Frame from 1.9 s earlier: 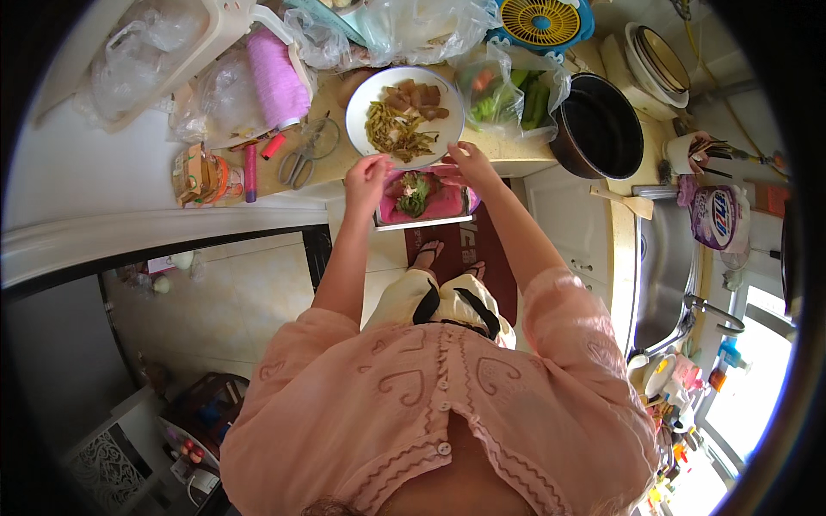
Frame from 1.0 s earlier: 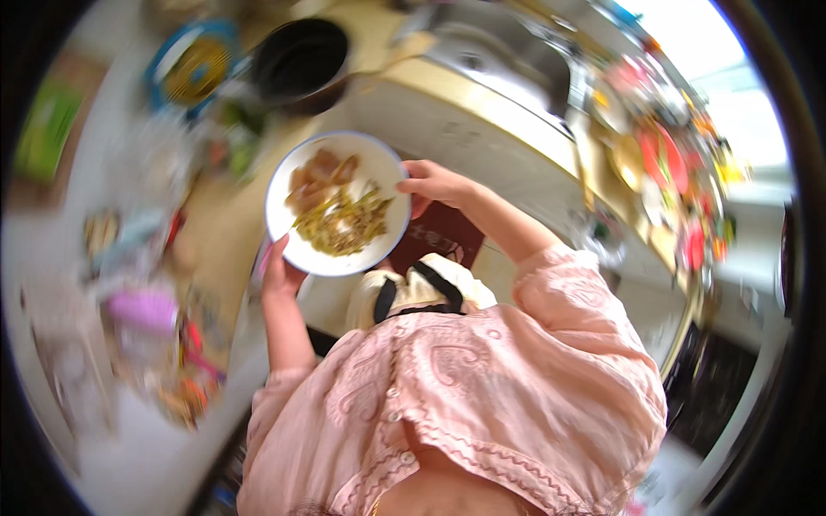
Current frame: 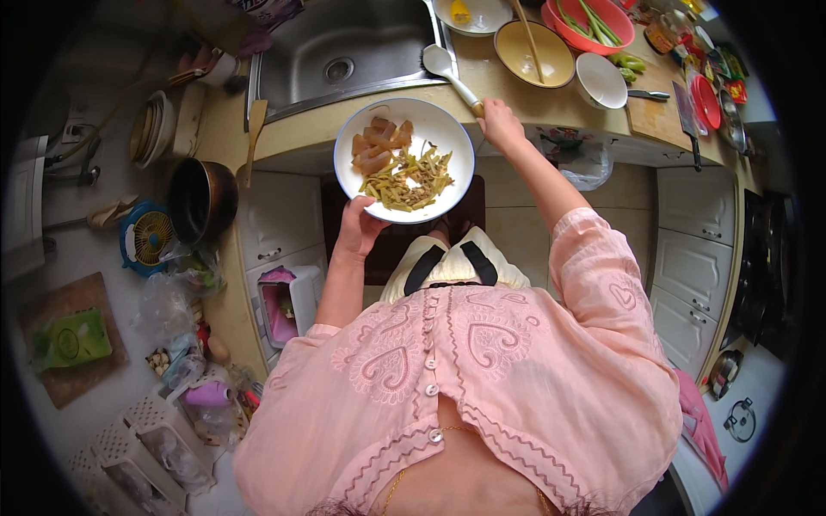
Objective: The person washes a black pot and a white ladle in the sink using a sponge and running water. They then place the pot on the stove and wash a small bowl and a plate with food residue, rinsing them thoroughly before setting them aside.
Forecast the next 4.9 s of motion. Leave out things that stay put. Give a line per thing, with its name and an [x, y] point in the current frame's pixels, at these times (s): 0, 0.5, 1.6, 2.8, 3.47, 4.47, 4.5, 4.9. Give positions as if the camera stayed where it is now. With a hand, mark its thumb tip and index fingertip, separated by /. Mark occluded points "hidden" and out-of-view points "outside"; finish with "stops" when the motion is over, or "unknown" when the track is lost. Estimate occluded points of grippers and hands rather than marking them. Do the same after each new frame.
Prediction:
white bowl with blue rim: [404, 160] [402, 159] [544, 197] [546, 187] [555, 184] [558, 180] [557, 180] [550, 182]
white dish brush with yellow handle: [458, 84] [442, 84] [652, 240] [677, 219] [669, 196] [689, 208] [685, 206] [690, 216]
leftover green beans and meat: [400, 165] [397, 164] [547, 207] [551, 170] [570, 179] [569, 162] stops
left hand: [369, 199]/[379, 181] [368, 193]/[381, 181] [522, 225]/[526, 215] [539, 204]/[534, 199] [550, 187]/[539, 186] [554, 183]/[521, 181] [555, 183]/[522, 181] [547, 185]/[514, 182]
right hand: [483, 116]/[485, 109] [484, 116]/[485, 102] [614, 221]/[601, 196] [627, 199]/[612, 181] [595, 176]/[586, 162] [619, 185]/[612, 173] [616, 183]/[609, 171] [617, 191]/[602, 171]

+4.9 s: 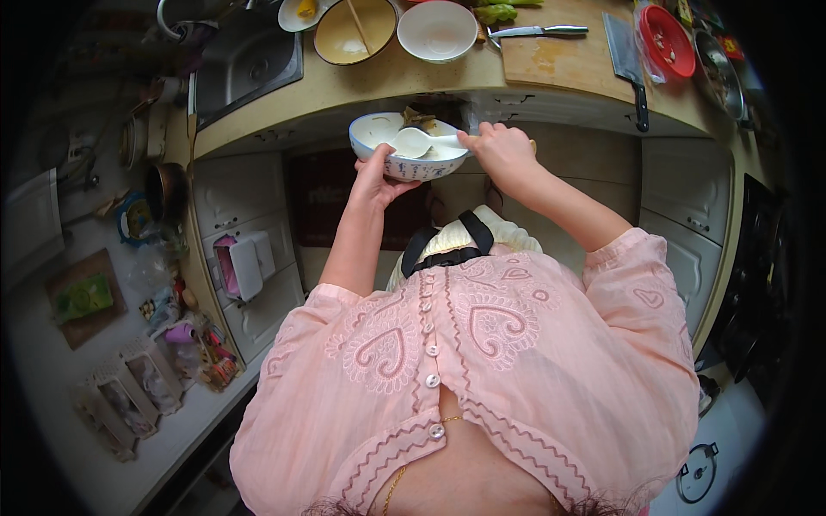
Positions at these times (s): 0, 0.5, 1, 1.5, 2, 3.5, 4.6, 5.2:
white bowl with blue rim: [409, 146] [408, 149] [409, 150] [409, 151] [407, 155] [342, 163] [209, 96] [201, 76]
white dish brush with yellow handle: [448, 141] [467, 116] [459, 128] [469, 124] [460, 145] [399, 166] [234, 77] [211, 80]
left hand: [393, 148]/[379, 150] [390, 154]/[379, 155] [393, 160]/[377, 154] [391, 166]/[375, 155] [385, 176]/[369, 160] [324, 213]/[325, 189] [200, 138]/[211, 121] [188, 114]/[199, 99]
right hand: [484, 148]/[464, 128] [492, 131]/[477, 111] [484, 139]/[469, 121] [500, 141]/[483, 122] [493, 162]/[476, 144] [432, 172]/[426, 180] [253, 6]/[263, 2] [266, 9]/[272, 11]

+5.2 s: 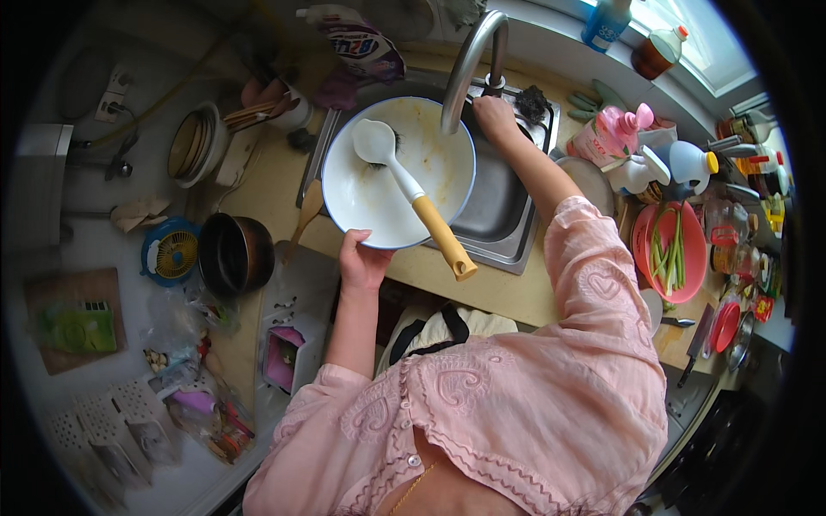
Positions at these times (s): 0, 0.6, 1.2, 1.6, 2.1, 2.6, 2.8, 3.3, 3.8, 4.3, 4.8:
white bowl with blue rim: [398, 173] [402, 173] [434, 186] [441, 190] [436, 189] [435, 192] [437, 195] [438, 189] [430, 177] [433, 190] [433, 191]
white dish brush with yellow handle: [414, 195] [419, 191] [438, 222] [433, 211] [445, 185] [451, 185] [468, 200] [438, 204] [454, 229] [457, 196] [468, 192]
metal faucet handle: [480, 99] [497, 116] [489, 103] stops
left hand: [364, 230]/[373, 200] [365, 213]/[379, 197] [405, 212]/[414, 198] [414, 207]/[430, 203] [420, 202]/[432, 199] [426, 199]/[424, 192] [426, 196]/[430, 194] [416, 203]/[418, 186] [414, 197]/[406, 160] [413, 195]/[419, 192] [417, 194]/[412, 187]
right hand: [479, 108]/[481, 113] [488, 119]/[490, 121] [454, 246]/[448, 223] [446, 221]/[443, 210] [455, 209]/[451, 202] [456, 203]/[455, 202] [475, 217]/[474, 216] [451, 217]/[448, 208] [469, 245]/[461, 236] [461, 217]/[458, 210] [476, 218]/[474, 214]

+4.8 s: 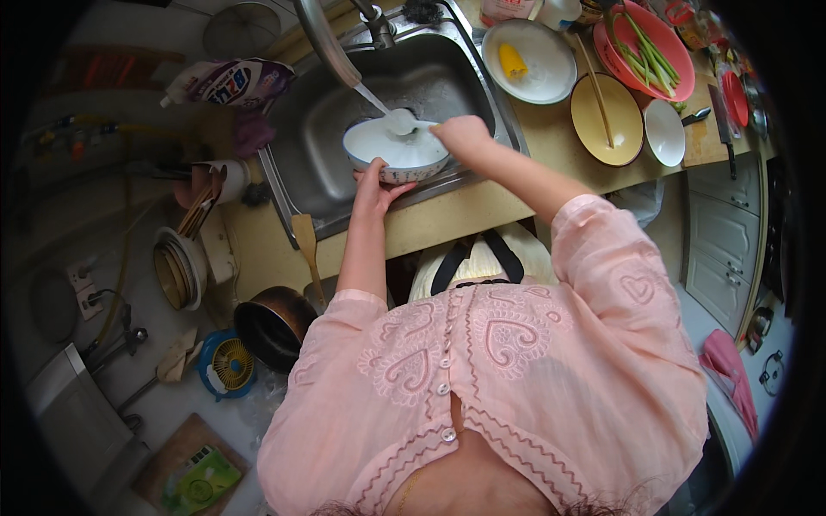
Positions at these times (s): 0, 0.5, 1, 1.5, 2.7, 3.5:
white bowl with blue rim: [396, 148] [399, 142] [402, 142] [401, 134] [405, 126] [421, 133]
white dish brush with yellow handle: [427, 126] [446, 129] [429, 130] [435, 152] [432, 160] [421, 142]
left hand: [384, 162]/[376, 159] [394, 157]/[368, 149] [393, 161]/[372, 152] [391, 161]/[371, 140] [362, 118]/[360, 118] [396, 155]/[398, 146]
right hand: [452, 143]/[447, 141] [467, 139]/[461, 140] [446, 144]/[439, 145] [465, 154]/[448, 149] [465, 176]/[447, 168] [434, 148]/[426, 143]

